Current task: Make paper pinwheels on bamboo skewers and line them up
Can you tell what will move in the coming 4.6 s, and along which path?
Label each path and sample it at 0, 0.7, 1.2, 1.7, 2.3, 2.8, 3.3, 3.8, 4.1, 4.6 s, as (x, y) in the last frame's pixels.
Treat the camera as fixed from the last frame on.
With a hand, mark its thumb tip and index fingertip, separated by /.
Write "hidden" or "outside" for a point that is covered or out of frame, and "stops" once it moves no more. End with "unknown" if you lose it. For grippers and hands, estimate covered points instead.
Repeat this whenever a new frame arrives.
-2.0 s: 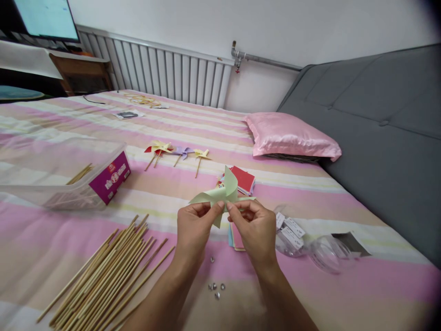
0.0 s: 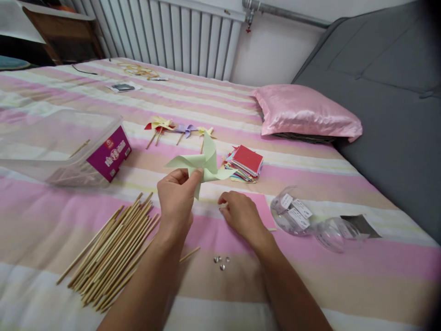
light green paper pinwheel: (202, 166) (194, 164) (187, 163) (184, 162) (201, 168) stops
silver thumbtack: (220, 207) (216, 210) (216, 210) hidden hidden hidden (215, 199) hidden hidden hidden
bunch of silver thumbtacks: (221, 262) (216, 263) (212, 234) (208, 211) (215, 210) stops
left hand: (203, 170)/(202, 174) (195, 168)/(194, 170) (188, 166)/(188, 169) (185, 166)/(184, 170) (201, 172)/(199, 177) stops
right hand: (227, 209)/(221, 206) (225, 276)/(213, 248) (216, 254)/(208, 257) (214, 206)/(209, 205) (223, 210)/(219, 211) (220, 197)/(213, 199) (222, 196)/(216, 196) (220, 195)/(213, 196) (224, 194)/(217, 194) (225, 201)/(218, 200)

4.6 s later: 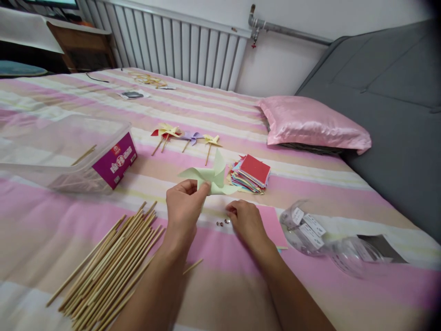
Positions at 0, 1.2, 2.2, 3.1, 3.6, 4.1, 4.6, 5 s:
light green paper pinwheel: (212, 179) (232, 184) (237, 188) (241, 188) (243, 189) (243, 190) stops
left hand: (210, 183)/(207, 190) (232, 190)/(227, 202) (240, 195)/(229, 206) (239, 196)/(235, 210) (237, 198)/(237, 205) (239, 199)/(242, 202) (242, 200)/(248, 199) (246, 202)/(242, 209)
right hand: (233, 213)/(226, 211) (240, 201)/(237, 201) (244, 196)/(242, 195) (247, 195)/(260, 185) (244, 198)/(238, 190) (245, 197)/(240, 191) (246, 197)/(241, 187) (247, 195)/(241, 185)

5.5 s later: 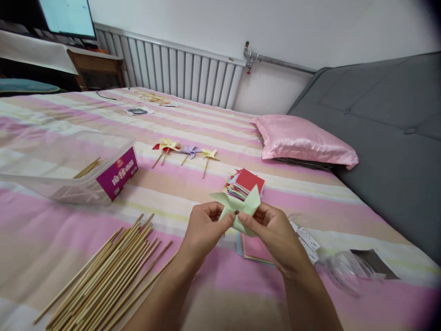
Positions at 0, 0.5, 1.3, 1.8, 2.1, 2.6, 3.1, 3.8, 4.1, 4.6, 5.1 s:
light green paper pinwheel: (237, 209) (242, 212) (256, 218) (274, 224) (282, 226) (288, 228) (281, 228) (252, 223) (249, 239) (240, 234) (232, 235)
bamboo skewer: hidden hidden hidden hidden hidden hidden hidden (225, 201) (225, 213) (212, 212) (213, 220)
pile of bamboo skewers: (105, 276) (105, 276) (105, 276) (103, 277) (91, 273) (91, 280) (90, 282) (92, 261) stops
left hand: (238, 215)/(234, 221) (200, 225)/(195, 228) (199, 302)/(204, 256) (143, 261)/(126, 234) (140, 249)/(125, 225) (138, 249)/(141, 242) (142, 237)/(140, 235) (225, 208)/(228, 206) (224, 217)/(229, 216) (213, 217)/(219, 214) (211, 223)/(212, 225)
right hand: (242, 212)/(236, 205) (242, 213)/(240, 208) (258, 221)/(254, 214) (281, 230)/(269, 215) (290, 232)/(276, 217) (297, 234)/(282, 219) (287, 232)/(274, 217) (254, 221)/(255, 221) (251, 234)/(253, 235) (249, 230)/(249, 229) (243, 232)/(240, 229)

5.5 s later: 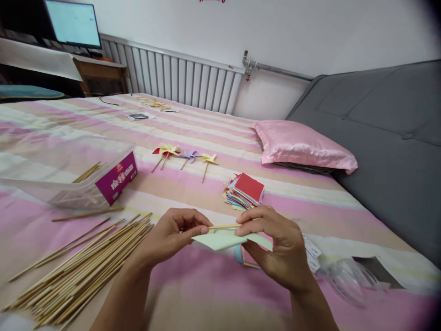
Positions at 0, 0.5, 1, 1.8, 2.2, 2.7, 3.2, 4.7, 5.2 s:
light green paper pinwheel: (231, 240) (231, 238) (232, 237) (231, 237) (232, 238) (233, 240) (234, 240) (241, 207) (232, 190)
silver thumbtack: hidden hidden hidden hidden hidden hidden hidden (241, 208) (232, 189)
left hand: (210, 230)/(210, 233) (210, 231)/(211, 232) (209, 235)/(212, 231) (209, 234)/(213, 230) (210, 235)/(212, 231) (211, 232)/(212, 233) (213, 230)/(212, 234) (217, 224)/(219, 231) (222, 220)/(221, 224)
right hand: (243, 237)/(237, 235) (242, 236)/(237, 234) (245, 236)/(238, 235) (245, 237)/(238, 235) (246, 236)/(239, 236) (249, 237)/(239, 236) (245, 236)/(240, 235) (253, 210)/(262, 192) (245, 211)/(243, 203)

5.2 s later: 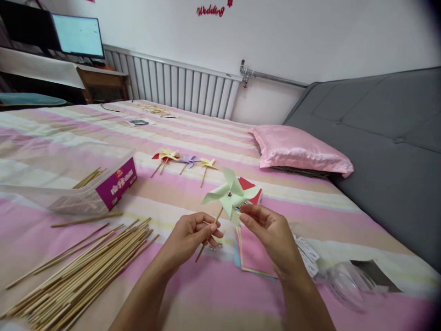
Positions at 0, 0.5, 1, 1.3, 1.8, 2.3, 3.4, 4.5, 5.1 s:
light green paper pinwheel: (230, 195) (233, 195) (235, 197) (239, 203) (230, 191) (243, 201) (242, 196) (256, 207) (238, 192)
silver thumbtack: (229, 194) (233, 195) (235, 197) (239, 203) hidden hidden (242, 196) hidden (238, 192)
bamboo skewer: (212, 229) (213, 228) (214, 229) (216, 232) (209, 227) (221, 224) (223, 229) (231, 241) (226, 229)
left hand: (220, 224)/(219, 228) (221, 225)/(221, 230) (221, 226)/(221, 232) (223, 230)/(223, 237) (218, 222)/(216, 226) (226, 230)/(220, 233) (229, 225)/(230, 234) (239, 245)/(238, 245) (233, 235)/(232, 241)
right hand: (242, 215)/(241, 208) (241, 219)/(240, 212) (246, 213)/(243, 205) (250, 208)/(247, 211) (251, 208)/(252, 203) (247, 212)/(246, 205) (269, 203)/(273, 194) (256, 209)/(253, 202) (259, 204)/(258, 196)

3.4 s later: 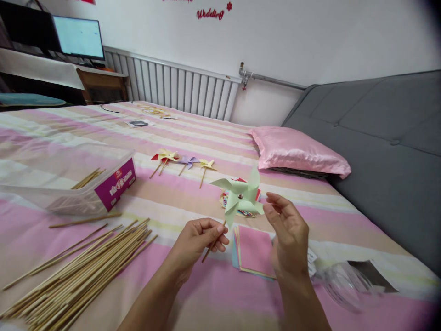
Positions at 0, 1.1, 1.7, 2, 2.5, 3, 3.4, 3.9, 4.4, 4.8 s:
light green paper pinwheel: (240, 197) (253, 208) (236, 193) (236, 193) (236, 193) (237, 193) (236, 193) (236, 194) (235, 193) (244, 202)
bamboo skewer: (221, 230) (229, 241) (224, 229) (225, 229) (225, 229) (225, 229) (225, 228) (225, 229) (224, 229) (229, 235)
left hand: (227, 225)/(228, 235) (237, 245)/(236, 246) (231, 235)/(230, 242) (232, 237)/(231, 244) (232, 237)/(232, 241) (233, 237)/(232, 242) (231, 236)/(231, 242) (232, 236)/(231, 242) (231, 236)/(231, 242) (235, 245)/(234, 251)
right hand: (267, 204)/(270, 195) (254, 210)/(251, 203) (256, 205)/(256, 197) (250, 206)/(245, 208) (246, 209)/(242, 206) (236, 218)/(236, 222) (245, 212)/(246, 215) (252, 208)/(252, 213) (255, 206)/(254, 205) (257, 205)/(252, 202)

